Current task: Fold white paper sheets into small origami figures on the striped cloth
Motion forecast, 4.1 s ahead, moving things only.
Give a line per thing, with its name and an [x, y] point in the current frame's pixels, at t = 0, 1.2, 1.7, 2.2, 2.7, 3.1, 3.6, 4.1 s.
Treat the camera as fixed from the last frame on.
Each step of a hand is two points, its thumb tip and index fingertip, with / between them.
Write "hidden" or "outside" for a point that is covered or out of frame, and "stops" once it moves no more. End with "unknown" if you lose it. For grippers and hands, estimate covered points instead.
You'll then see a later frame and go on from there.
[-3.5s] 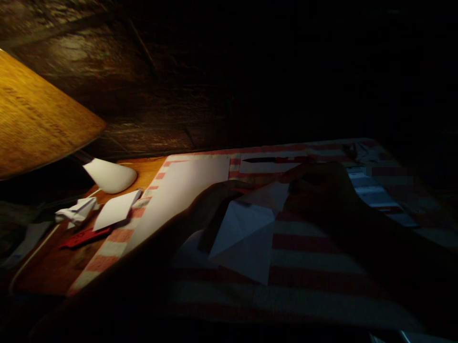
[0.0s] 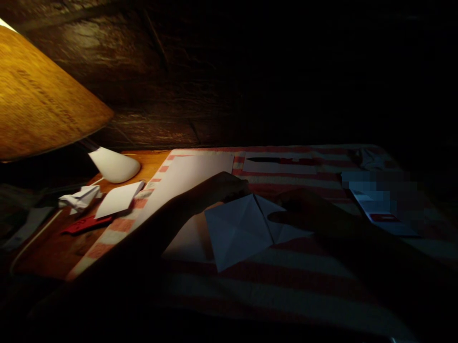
creased white origami paper: [247, 230] [246, 239] [245, 238] [245, 240] [245, 240] [246, 239] [245, 241] [247, 256]
left hand: [253, 185]/[246, 201] [259, 203]/[247, 209] [257, 204]/[251, 207] [255, 204]/[251, 207] [256, 204]/[251, 206] [255, 193]/[252, 202] [256, 204]/[250, 206] [264, 225]/[251, 226]
right hand: [269, 219]/[261, 215] [269, 227]/[260, 222] [270, 227]/[256, 218] [269, 226]/[265, 222] [269, 227]/[266, 223] [271, 228]/[261, 221] [270, 229]/[263, 223] [272, 235]/[264, 229]

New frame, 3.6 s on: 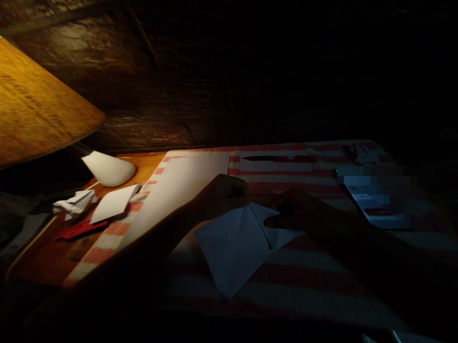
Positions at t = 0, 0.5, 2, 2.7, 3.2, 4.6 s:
creased white origami paper: [241, 241] [243, 256] [261, 213] [264, 213] [266, 214] [264, 259]
left hand: [251, 203]/[245, 206] [259, 224]/[247, 225] [252, 187]/[243, 196] [253, 190]/[245, 197] [255, 193]/[242, 198] [268, 201]/[249, 212]
right hand: [265, 227]/[259, 222] [267, 233]/[260, 228] [272, 190]/[276, 192] [273, 187]/[281, 193] [273, 190]/[276, 191] [266, 233]/[261, 230]

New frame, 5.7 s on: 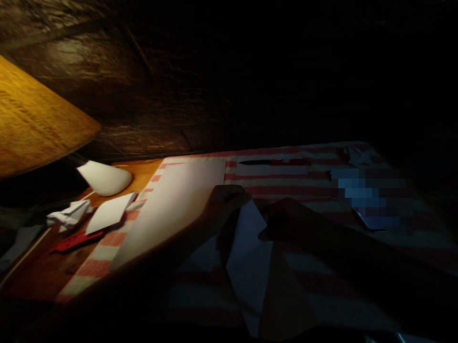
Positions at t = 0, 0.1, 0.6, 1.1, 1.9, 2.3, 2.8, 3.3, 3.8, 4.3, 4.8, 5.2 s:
creased white origami paper: [260, 270] [260, 270] [259, 267] [257, 264] [254, 244] [255, 248] [256, 238] [258, 245] [267, 241] [264, 253] [263, 254] [260, 250]
left hand: [253, 195]/[241, 209] [251, 195]/[239, 208] [250, 193]/[237, 207] [247, 188]/[239, 204] [256, 201]/[248, 211] [258, 204]/[246, 214] [255, 198]/[240, 208] [263, 205]/[246, 213] [263, 202]/[252, 211] [267, 214]/[252, 220] [267, 213]/[252, 219] [265, 209]/[251, 217]
right hand: [261, 242]/[256, 238] [260, 242]/[257, 238] [261, 242]/[256, 239] [256, 237]/[258, 233] [257, 222]/[259, 218] [254, 222]/[261, 221] [257, 214]/[268, 219] [263, 198]/[272, 205] [266, 195]/[274, 201] [264, 201]/[270, 201] [264, 202]/[269, 208] [268, 193]/[278, 201]

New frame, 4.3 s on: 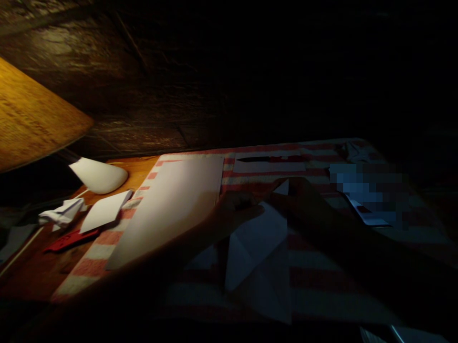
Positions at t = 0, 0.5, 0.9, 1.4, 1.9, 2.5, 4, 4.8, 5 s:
creased white origami paper: [263, 250] [261, 251] [258, 247] [257, 242] [259, 232] [260, 228] [259, 236] [263, 227] [265, 237]
left hand: [265, 211]/[250, 217] [265, 210]/[251, 217] [264, 207]/[249, 214] [262, 203]/[247, 211] [259, 199]/[247, 208] [256, 195]/[240, 208] [253, 201]/[240, 207] [246, 201]/[238, 204] [252, 200]/[249, 210]
right hand: [263, 198]/[268, 198] [262, 199]/[268, 205] [266, 190]/[277, 198] [271, 179]/[277, 187] [269, 184]/[275, 190] [273, 180]/[277, 183] [268, 188]/[273, 194] [274, 181]/[279, 186] [268, 186]/[273, 192]

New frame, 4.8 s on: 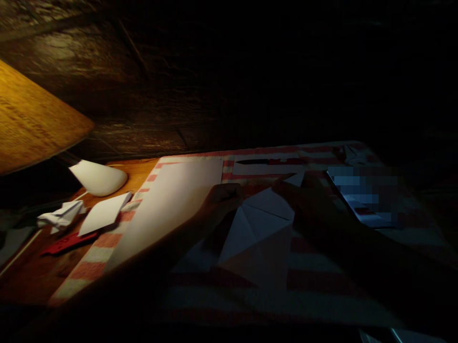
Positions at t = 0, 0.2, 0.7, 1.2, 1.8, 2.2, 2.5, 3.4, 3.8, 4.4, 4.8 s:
creased white origami paper: [262, 230] [265, 239] [253, 239] [253, 237] [251, 247] [248, 247] [248, 239] [250, 214] [249, 214] [254, 210] [252, 211]
left hand: [246, 203]/[237, 206] [251, 203]/[248, 212] [259, 205]/[250, 214] [251, 200]/[247, 206] [257, 203]/[249, 210] [257, 204]/[247, 209] [253, 200]/[242, 206] [239, 188]/[233, 193] stops
right hand: [272, 184]/[278, 189] [267, 189]/[272, 195] [271, 183]/[277, 192] [295, 161]/[296, 168] [266, 189]/[270, 193] [266, 192]/[273, 198] [272, 185]/[280, 191] [288, 169]/[290, 175] [288, 169]/[290, 174] [291, 163]/[293, 169] [295, 164]/[295, 165]

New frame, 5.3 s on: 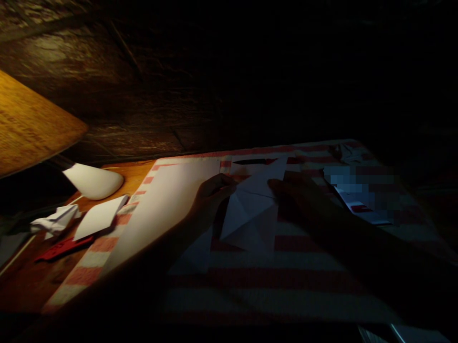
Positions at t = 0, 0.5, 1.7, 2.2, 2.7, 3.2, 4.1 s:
creased white origami paper: [254, 208] [257, 221] [250, 227] [247, 233] [261, 230] [252, 203] [265, 206]
left hand: [239, 188]/[234, 188] [255, 212]/[251, 182] [247, 190]/[242, 196] [245, 190]/[245, 192] [253, 200]/[252, 197] [245, 192]/[242, 186] [233, 190]/[239, 182]

